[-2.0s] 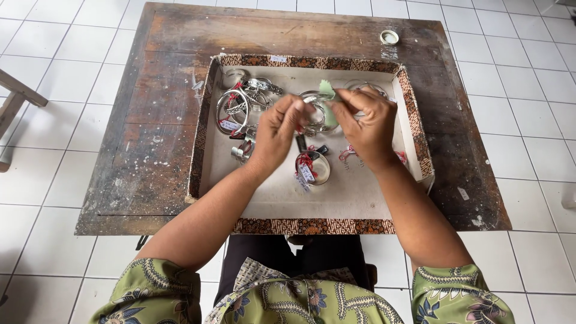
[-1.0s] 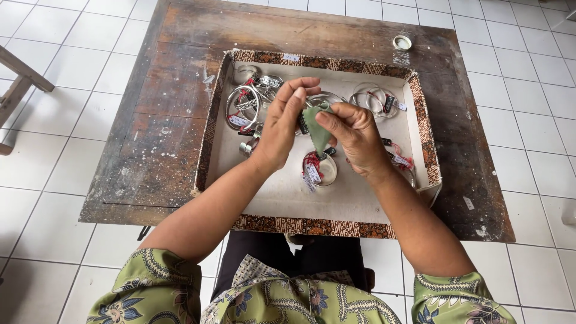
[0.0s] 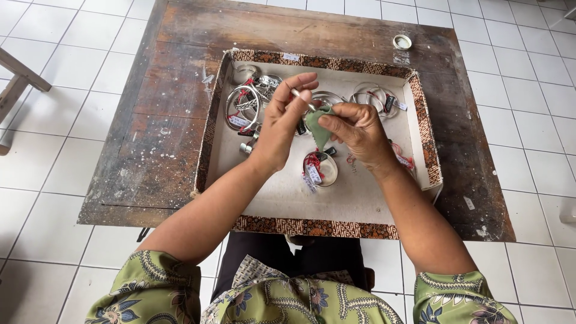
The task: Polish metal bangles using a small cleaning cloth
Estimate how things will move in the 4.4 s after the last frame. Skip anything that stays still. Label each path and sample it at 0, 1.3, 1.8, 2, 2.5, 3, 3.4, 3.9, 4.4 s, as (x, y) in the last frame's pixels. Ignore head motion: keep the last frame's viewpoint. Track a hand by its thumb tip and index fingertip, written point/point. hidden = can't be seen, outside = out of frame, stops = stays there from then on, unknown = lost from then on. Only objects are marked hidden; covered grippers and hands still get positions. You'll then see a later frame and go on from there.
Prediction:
small green polishing cloth: (318, 127) (317, 131) (322, 125) (321, 125) (320, 130) (325, 118) (333, 125) (326, 121) (332, 112)
silver bangle with tag: (307, 103) (309, 104) (308, 104) (309, 104) (308, 105) (312, 104) (317, 104) (313, 104) (320, 105)
left hand: (308, 92)/(313, 72) (317, 107)/(318, 85) (303, 93)/(312, 74) (313, 98)/(318, 76) (320, 104)/(315, 70) (316, 97)/(315, 73) (311, 96)/(314, 72) (302, 86)/(311, 69) (312, 96)/(323, 84)
right hand: (319, 118)/(321, 126) (315, 120)/(322, 130) (324, 120)/(323, 125) (324, 117)/(329, 130) (321, 122)/(322, 128) (325, 114)/(323, 121) (333, 120)/(332, 123) (323, 116)/(321, 118) (336, 107)/(336, 112)

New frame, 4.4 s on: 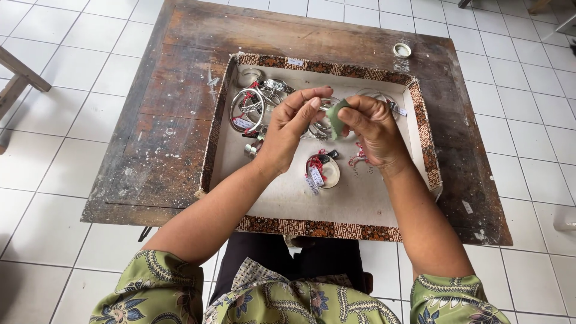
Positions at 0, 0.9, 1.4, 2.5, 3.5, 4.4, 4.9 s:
small green polishing cloth: (336, 117) (358, 99) (345, 96) (367, 103) (354, 90) (363, 106) (333, 106)
silver bangle with tag: (324, 110) (353, 109) (345, 113) (356, 115) (352, 108) (355, 113) (332, 121)
left hand: (317, 101)/(328, 89) (341, 122)/(347, 123) (337, 120)/(343, 120) (338, 124)/(345, 120) (345, 126)/(348, 124) (338, 123)/(344, 124) (332, 118)/(336, 122)
right hand: (339, 112)/(339, 117) (374, 82)/(355, 96) (360, 94)/(338, 101) (372, 86)/(350, 108) (374, 88)/(356, 102) (372, 86)/(361, 113) (340, 108)/(329, 108)

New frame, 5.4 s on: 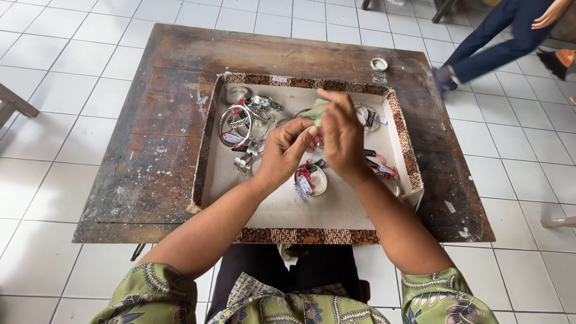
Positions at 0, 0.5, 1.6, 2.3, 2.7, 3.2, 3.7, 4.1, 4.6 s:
small green polishing cloth: (316, 112) (315, 110) (321, 110) (333, 114) (341, 122) (319, 115) (328, 114) (331, 115) (332, 119)
silver bangle with tag: (318, 129) hidden hidden (325, 120) (334, 126) (320, 126) (326, 125) (327, 122) (324, 118)
right hand: (328, 111)/(318, 122) (320, 118)/(307, 112) (316, 124)/(304, 114) (349, 98)/(324, 116) (340, 96)/(338, 124) (327, 118)/(320, 116) (343, 99)/(324, 111) (348, 101)/(323, 117) (349, 100)/(329, 119)

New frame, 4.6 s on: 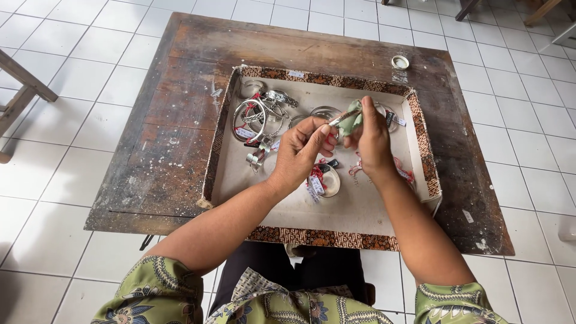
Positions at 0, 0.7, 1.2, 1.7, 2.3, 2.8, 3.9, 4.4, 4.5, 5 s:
small green polishing cloth: (350, 119) (343, 114) (347, 113) (344, 110) (357, 112) (346, 109) (319, 132) (343, 108) (342, 110) (332, 115)
silver bangle with tag: (342, 118) (340, 125) (347, 118) (339, 110) (350, 130) (323, 110) (310, 121) (326, 106) stops
left hand: (329, 127)/(336, 133) (333, 132)/(340, 137) (335, 131)/(341, 139) (317, 114)/(330, 126) (342, 138)/(342, 151) (297, 106)/(310, 118) (302, 102)/(311, 96) (322, 87)/(328, 88) (321, 88)/(327, 88) (321, 92)/(325, 89)
right hand: (370, 101)/(347, 119) (359, 112)/(343, 114) (363, 100)/(335, 113) (342, 107)/(337, 119) (365, 112)/(352, 100) (339, 120)/(333, 122) (310, 139)/(305, 136) (354, 110)/(340, 109) (351, 107)/(332, 110) (325, 117)/(329, 104)

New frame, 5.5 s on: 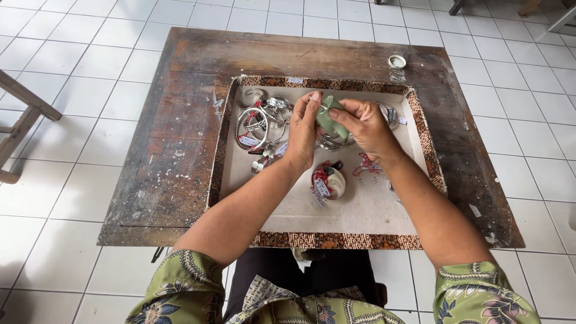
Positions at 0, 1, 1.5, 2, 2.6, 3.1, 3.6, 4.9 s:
small green polishing cloth: (331, 119) (333, 129) (338, 128) (336, 131) (336, 132) (331, 136) (337, 134) (330, 133)
left hand: (317, 95)/(321, 92) (316, 98)/(327, 96) (322, 102)/(327, 101) (326, 102)/(326, 98) (323, 99)/(329, 90) (309, 94)/(324, 97) (335, 105)/(327, 92) (310, 91)/(315, 83)
right hand: (322, 110)/(320, 114) (328, 115)/(335, 138) (330, 120)/(337, 132) (335, 116)/(331, 117) (337, 117)/(337, 125) (332, 124)/(332, 127) (333, 117)/(334, 119) (329, 121)/(329, 121)

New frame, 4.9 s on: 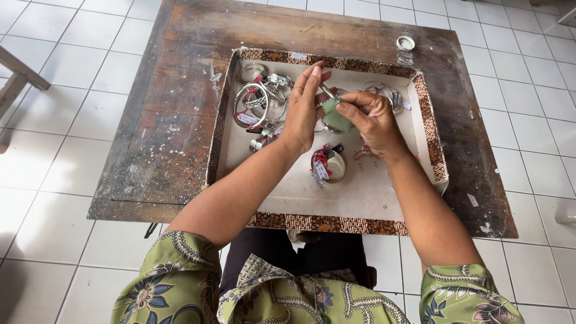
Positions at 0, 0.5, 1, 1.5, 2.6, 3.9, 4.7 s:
small green polishing cloth: (335, 115) (335, 120) (329, 124) (340, 112) (361, 93) (352, 89) (355, 86)
silver bangle with tag: (329, 95) (333, 95) (330, 98) (332, 97) (368, 95) (358, 98) (376, 98)
left hand: (317, 69)/(322, 62) (332, 81)/(335, 68) (327, 78)/(332, 74) (321, 77)/(325, 93) (362, 109)/(367, 119) (354, 101)/(358, 115) (370, 121)/(367, 126)
right hand: (335, 103)/(335, 102) (335, 103)/(331, 110) (327, 108)/(325, 117) (338, 97)/(332, 103) (365, 80)/(363, 73) (364, 85)/(356, 75) (354, 77)/(352, 85)

